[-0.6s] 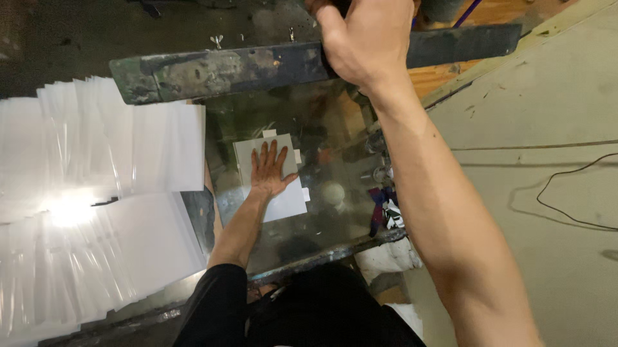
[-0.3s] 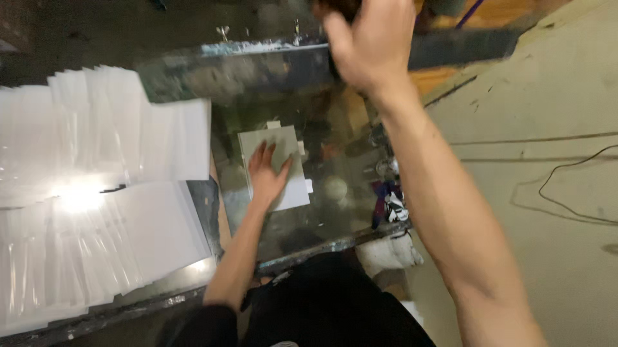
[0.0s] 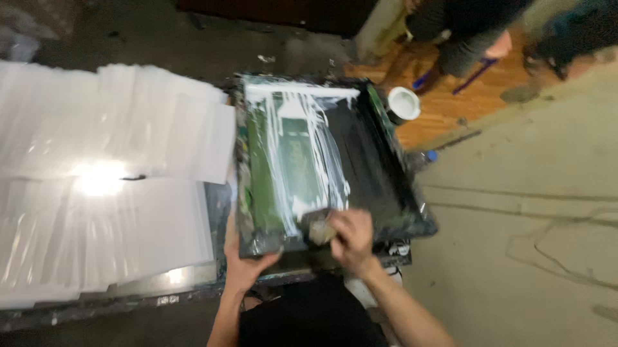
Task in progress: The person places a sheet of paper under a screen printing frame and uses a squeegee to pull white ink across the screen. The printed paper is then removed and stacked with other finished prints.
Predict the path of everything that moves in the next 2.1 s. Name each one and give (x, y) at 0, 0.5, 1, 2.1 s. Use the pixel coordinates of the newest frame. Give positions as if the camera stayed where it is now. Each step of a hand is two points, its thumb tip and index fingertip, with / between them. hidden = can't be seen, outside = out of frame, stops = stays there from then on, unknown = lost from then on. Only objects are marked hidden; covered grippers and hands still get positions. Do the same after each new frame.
screen printing frame: (323, 164) (309, 176) (309, 175) (308, 168)
small wooden squeegee: (324, 230) (293, 96) (296, 213) (291, 159)
left hand: (283, 256)/(236, 208) (276, 271)/(252, 251) (274, 270)/(260, 253) (273, 268)/(250, 255)
right hand: (336, 237)/(331, 228) (302, 113)/(289, 91) (313, 226)/(296, 211) (299, 169)/(292, 155)

